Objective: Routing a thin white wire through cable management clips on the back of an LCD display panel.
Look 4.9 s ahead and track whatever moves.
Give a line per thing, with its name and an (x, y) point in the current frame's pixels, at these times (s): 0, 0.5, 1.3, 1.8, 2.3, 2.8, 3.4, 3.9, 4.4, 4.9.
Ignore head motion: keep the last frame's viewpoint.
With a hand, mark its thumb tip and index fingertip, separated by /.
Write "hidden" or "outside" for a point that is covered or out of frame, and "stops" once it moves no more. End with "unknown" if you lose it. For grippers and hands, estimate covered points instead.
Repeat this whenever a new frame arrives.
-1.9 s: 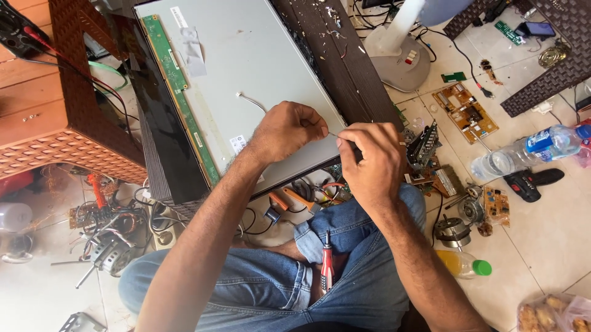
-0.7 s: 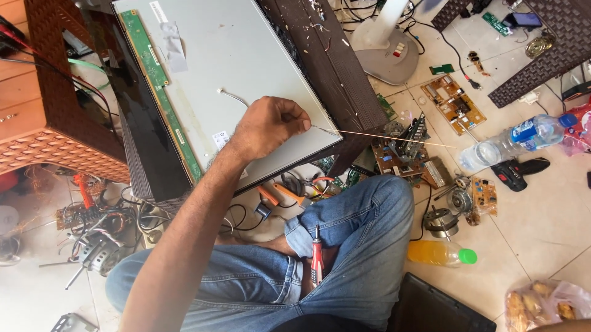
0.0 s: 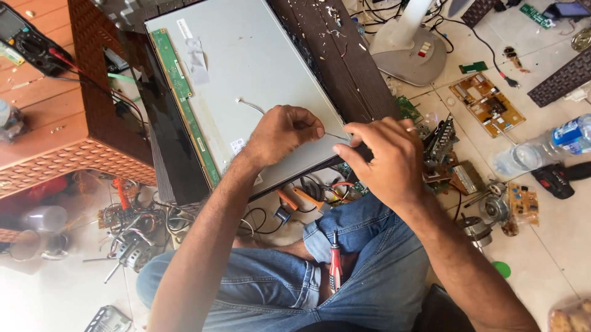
thin wire: (337, 136) (328, 128) (330, 128) (330, 128) (329, 128) (340, 141) (332, 140) (333, 138) (332, 136) (335, 140)
right hand: (338, 143)/(346, 128) (336, 127)/(333, 131) (335, 116)/(335, 121) (337, 115)/(337, 121) (333, 120)/(335, 123) (360, 123)/(355, 116) (318, 146)/(334, 140) (322, 150)/(332, 112) (329, 148)/(331, 125) (335, 161)/(341, 160)

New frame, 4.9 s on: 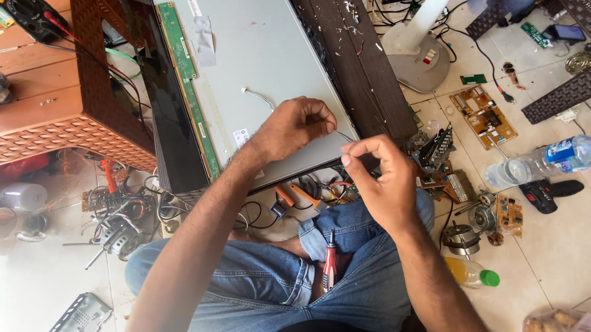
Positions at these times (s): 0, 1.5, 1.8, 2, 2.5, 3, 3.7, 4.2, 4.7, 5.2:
thin wire: (345, 136) (383, 103) (380, 94) (379, 81) (355, 111) (334, 128) (329, 126) (336, 128) (333, 125) (338, 123)

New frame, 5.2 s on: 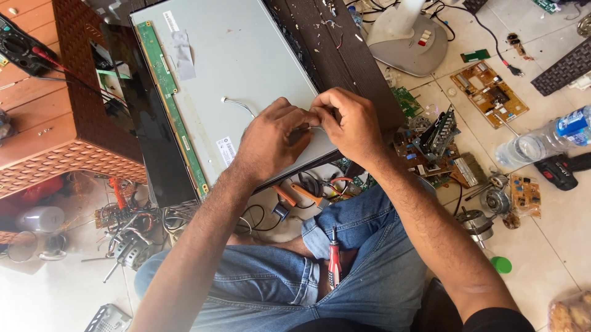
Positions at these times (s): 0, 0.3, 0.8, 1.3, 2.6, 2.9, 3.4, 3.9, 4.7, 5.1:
thin wire: (315, 122) (319, 122) (320, 128) (313, 127) (318, 127) (319, 126) (320, 132) (322, 134) (364, 141) (325, 135)
right hand: (317, 108)/(315, 111) (317, 104)/(316, 108) (324, 136)/(326, 132) (321, 132)/(322, 131) (323, 129)/(322, 129) (323, 129)/(321, 129) (311, 142)/(317, 138) (314, 150)/(312, 153) unknown

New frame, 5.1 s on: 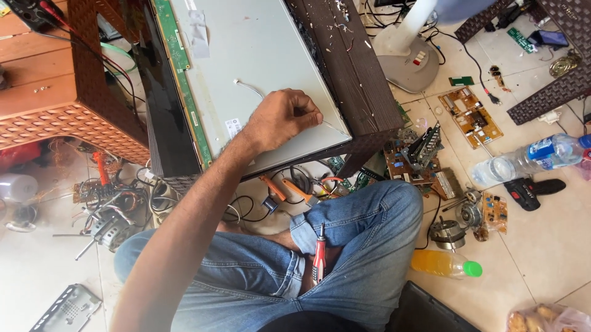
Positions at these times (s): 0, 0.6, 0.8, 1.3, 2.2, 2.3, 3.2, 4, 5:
left hand: (319, 120)/(317, 121) (318, 122)/(319, 123) (318, 121)/(319, 122) (319, 124)/(321, 119) (319, 124)/(320, 119) (319, 124)/(320, 119) (318, 125)/(324, 120) stops

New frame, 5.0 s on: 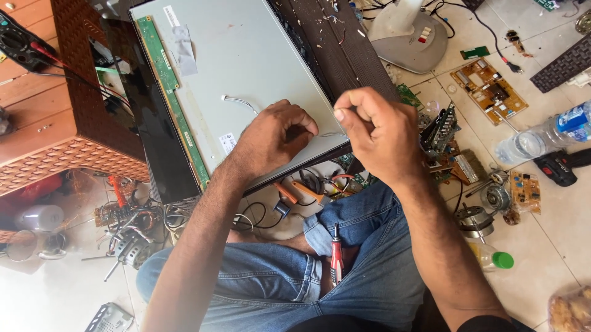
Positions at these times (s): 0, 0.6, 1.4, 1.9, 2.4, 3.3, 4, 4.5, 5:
thin wire: (330, 132) (310, 111) (324, 128) (325, 129) (318, 133) (383, 154) (373, 131) (333, 137) (327, 137)
left hand: (309, 139)/(311, 134) (312, 132)/(310, 128) (318, 136)/(316, 133) (311, 133)/(308, 127) (314, 132)/(313, 111) (316, 129)/(317, 123) (310, 132)/(315, 129) (313, 133)/(315, 136) (318, 133)/(320, 133)
right hand: (342, 111)/(336, 109) (308, 94)/(304, 95) (321, 92)/(322, 91) (338, 116)/(339, 109) (311, 136)/(321, 140) (536, 228)/(522, 231) unknown

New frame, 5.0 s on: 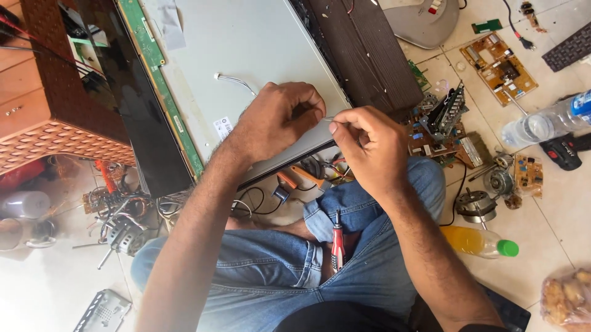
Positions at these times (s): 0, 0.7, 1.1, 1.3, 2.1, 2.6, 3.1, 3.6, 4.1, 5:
thin wire: (328, 119) (329, 117) (328, 114) (329, 114) (307, 113) (322, 109) (325, 110) (321, 107) (323, 110) (322, 105)
right hand: (332, 124)/(333, 124) (336, 120)/(335, 119) (334, 125)/(333, 122) (332, 126)/(331, 127) (315, 112)/(312, 117) (329, 88)/(325, 90) (326, 89)/(326, 89) (323, 90)/(324, 93) stops

